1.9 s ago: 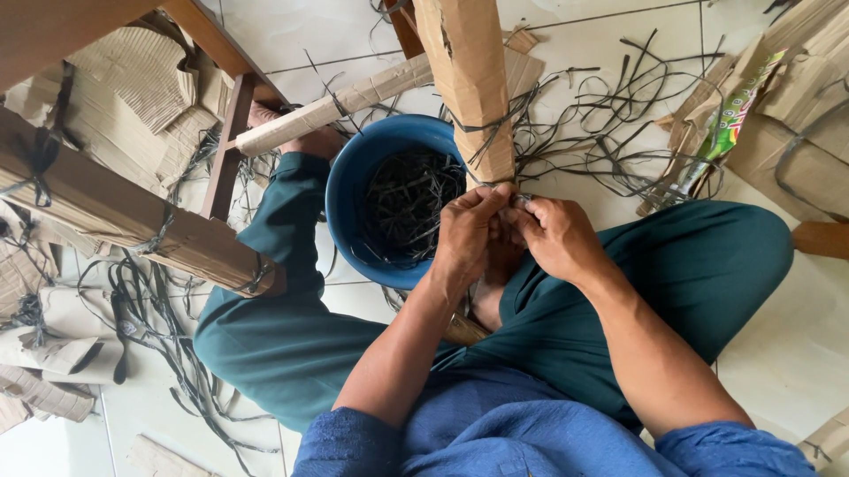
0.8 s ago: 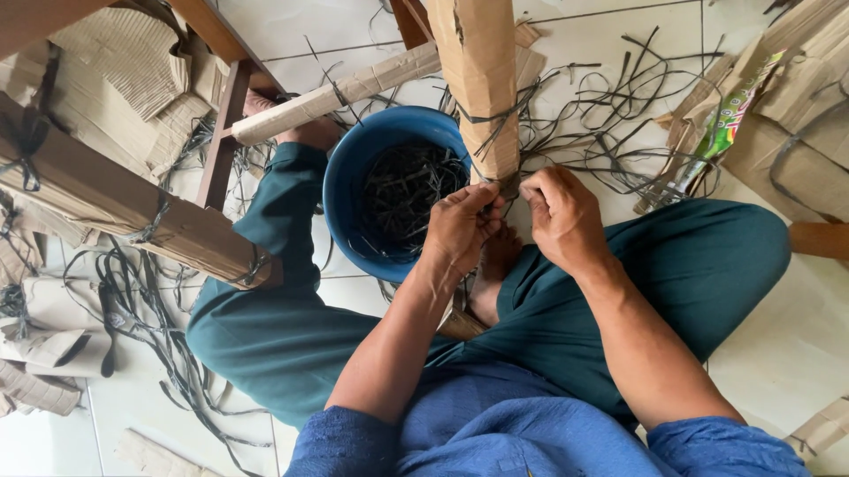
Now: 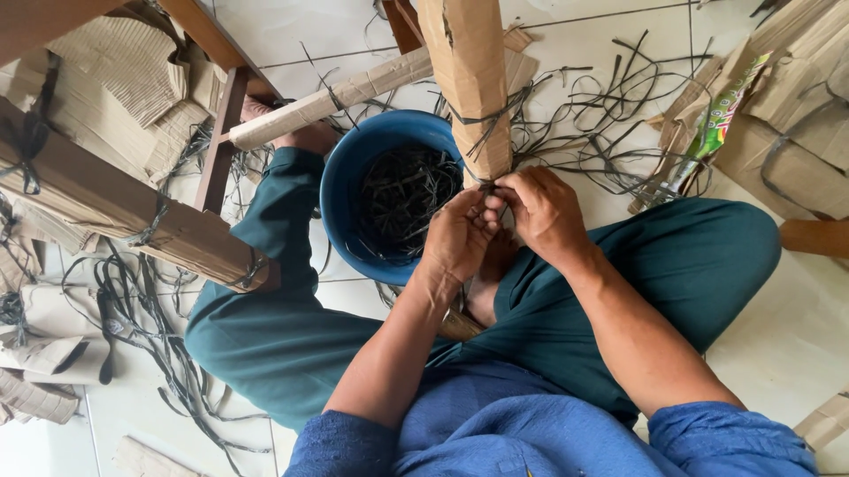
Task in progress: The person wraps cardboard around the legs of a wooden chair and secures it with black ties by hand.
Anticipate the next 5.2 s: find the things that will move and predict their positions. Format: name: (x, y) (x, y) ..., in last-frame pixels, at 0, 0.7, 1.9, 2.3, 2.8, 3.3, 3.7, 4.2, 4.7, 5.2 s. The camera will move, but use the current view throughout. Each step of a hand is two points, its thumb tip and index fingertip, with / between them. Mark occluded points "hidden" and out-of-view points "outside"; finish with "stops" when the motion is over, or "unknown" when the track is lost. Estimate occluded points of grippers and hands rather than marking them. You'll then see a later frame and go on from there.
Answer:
black tie strip: (486, 184) (488, 179) (489, 187) (490, 190) (490, 185) (491, 192) (491, 190) (488, 181) (492, 182) (478, 214)
left hand: (485, 190)/(489, 189) (496, 182)/(491, 193) (490, 198)/(493, 193) (486, 199)/(493, 212) (483, 185)/(498, 206) (478, 192)/(493, 193) (484, 189)/(494, 194) (491, 183)/(494, 190) (491, 187)/(492, 193) (458, 197)/(471, 204)
right hand: (500, 187)/(497, 184) (496, 190)/(504, 192) (496, 184)/(502, 189) (499, 194)/(495, 193) (502, 181)/(509, 181) (500, 181)/(502, 180) (503, 178)/(503, 182) (501, 191)/(500, 180) (502, 185)/(504, 181) (496, 210)/(502, 203)

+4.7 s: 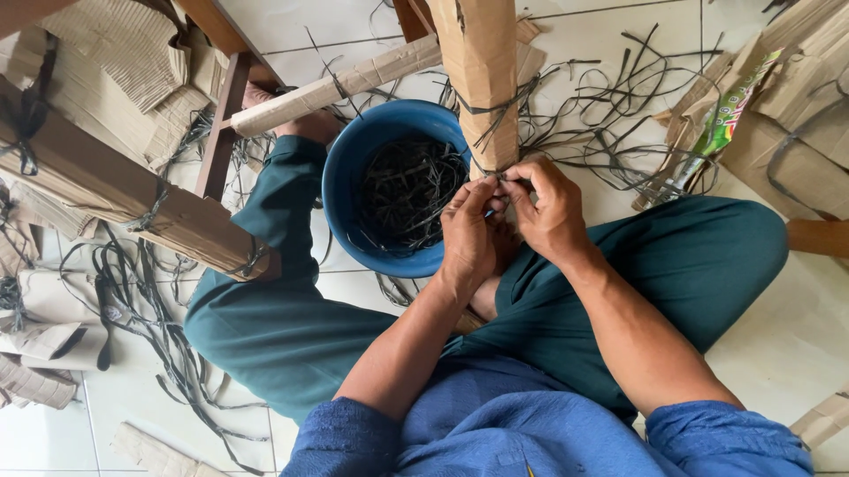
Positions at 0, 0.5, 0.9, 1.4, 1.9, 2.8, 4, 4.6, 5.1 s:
black tie strip: (495, 175) (481, 207) (353, 202) hidden hidden hidden hidden hidden hidden
black tie strip: hidden hidden hidden hidden hidden (487, 203) (511, 199) (500, 205) (506, 208)
left hand: (494, 181)/(495, 187) (460, 190)/(473, 198) (353, 203)/(395, 199) (431, 209)/(430, 207) (440, 221)/(430, 222) (459, 203)/(457, 210) (501, 183)/(503, 197) (499, 185)/(499, 197) (496, 187)/(493, 204)
right hand: (506, 178)/(508, 174) (500, 203)/(506, 196) (464, 232)/(460, 228) (476, 233)/(472, 231) (475, 236)/(471, 230) (516, 199)/(524, 209) (505, 218)/(515, 237) (506, 216)/(509, 228) (525, 208)/(530, 219)

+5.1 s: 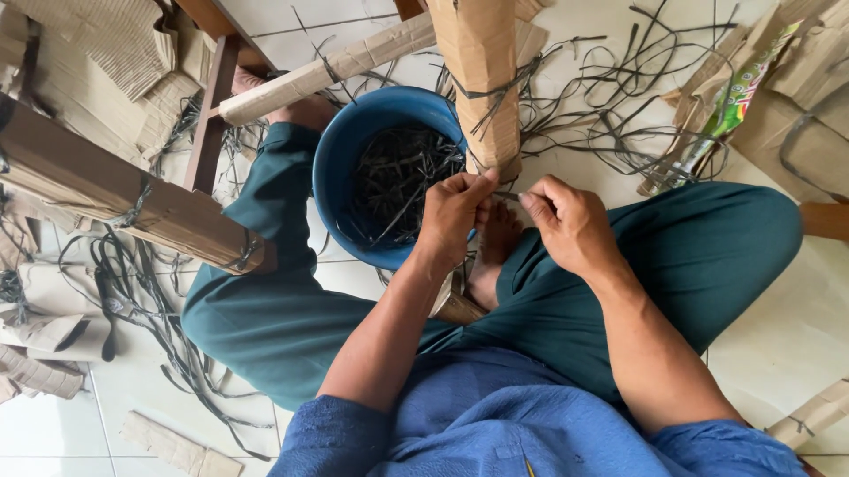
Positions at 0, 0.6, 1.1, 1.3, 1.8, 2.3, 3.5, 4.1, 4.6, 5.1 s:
black tie strip: (505, 196) (491, 185) (500, 177) (496, 176) (493, 176) (492, 176) (475, 174) (499, 161) (497, 168) (504, 168)
left hand: (494, 174)/(492, 192) (482, 177)/(485, 198) (496, 183)/(496, 193) (491, 184)/(490, 186) (487, 180)/(483, 186) (486, 184)/(478, 192) (485, 182)/(475, 187) (468, 173)/(471, 181) (474, 158)/(476, 173) (499, 184)/(503, 195)
right hand: (525, 196)/(530, 208) (506, 171)/(520, 181) (512, 169)/(498, 168) (511, 176)/(506, 168) (506, 179)/(510, 180) (507, 168)/(504, 181) (489, 172)/(481, 161) (552, 148)/(553, 160) (509, 184)/(502, 199) (570, 145)/(559, 169)

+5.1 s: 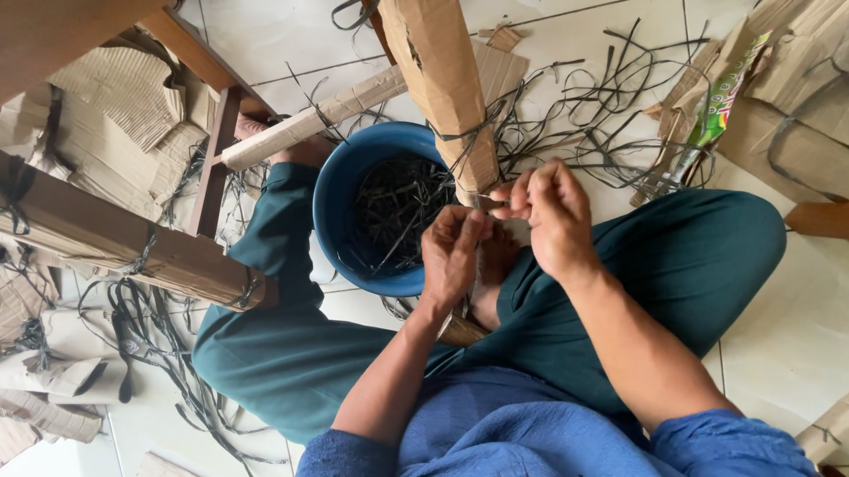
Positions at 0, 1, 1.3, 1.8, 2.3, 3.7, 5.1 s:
left hand: (481, 211)/(487, 220) (460, 205)/(466, 215) (458, 211)/(464, 220) (476, 213)/(474, 226) (477, 209)/(457, 205) (472, 202)/(443, 191) (475, 207)/(435, 169)
right hand: (540, 173)/(533, 195) (495, 195)/(499, 199) (498, 189)/(504, 194) (499, 218)/(487, 197) (494, 226)/(477, 193) (488, 200)/(484, 200) (495, 204)/(486, 191)

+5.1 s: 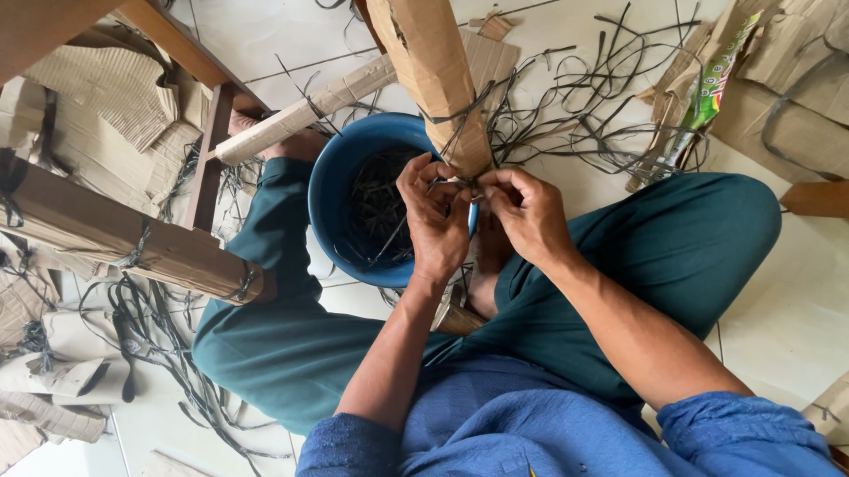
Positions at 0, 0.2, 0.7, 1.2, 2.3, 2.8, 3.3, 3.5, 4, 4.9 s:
black tie strip: (466, 186) (464, 185) (463, 183) (464, 185) (462, 168) (465, 172) (473, 179) (475, 176) (475, 174) (489, 166)
left hand: (467, 192)/(425, 155) (463, 192)/(422, 154) (459, 196)/(435, 155) (460, 193)/(427, 160) (439, 165)/(443, 171) (432, 170)/(444, 171) (479, 186)/(485, 193) (478, 185)/(481, 193) (479, 186)/(484, 196) (489, 178)/(497, 186)
right hand: (487, 188)/(478, 176) (480, 186)/(472, 176) (471, 191)/(470, 186) (478, 195)/(481, 182) (484, 189)/(480, 188) (493, 189)/(487, 194) (472, 203)/(472, 208) (489, 175)/(505, 169) (499, 145)/(501, 144) (550, 110)/(545, 120)

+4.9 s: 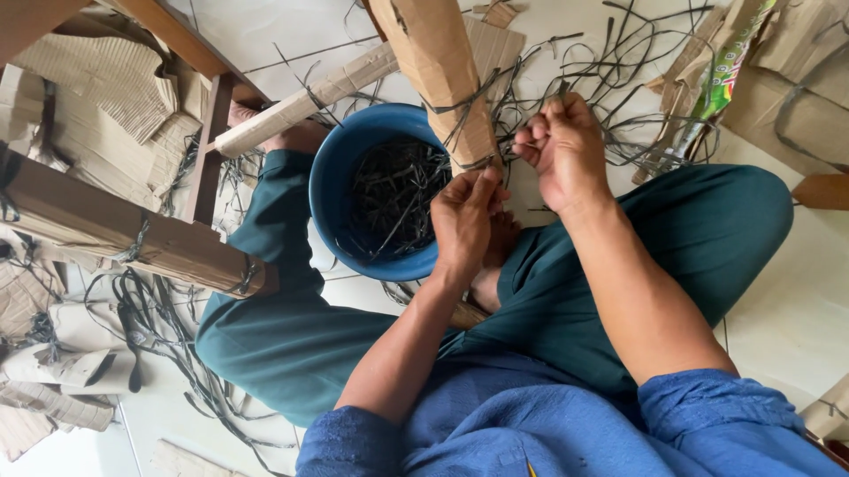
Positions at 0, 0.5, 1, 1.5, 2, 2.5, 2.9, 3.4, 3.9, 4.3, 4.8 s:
left hand: (493, 171)/(501, 179) (489, 171)/(499, 180) (483, 171)/(498, 182) (486, 180)/(488, 181) (495, 174)/(495, 171) (489, 171)/(490, 174) (486, 172)/(482, 168) (496, 175)/(493, 176) (487, 170)/(488, 175) (481, 176)/(471, 172) (480, 183)/(466, 164)
right hand: (557, 100)/(552, 110) (509, 159)/(509, 163) (504, 168)/(526, 178) (512, 144)/(531, 154) (521, 168)/(504, 160) (501, 186)/(484, 155) (503, 185)/(488, 156) (503, 188)/(488, 157) (507, 181)/(486, 157) (503, 179)/(488, 155) (505, 174)/(495, 166)

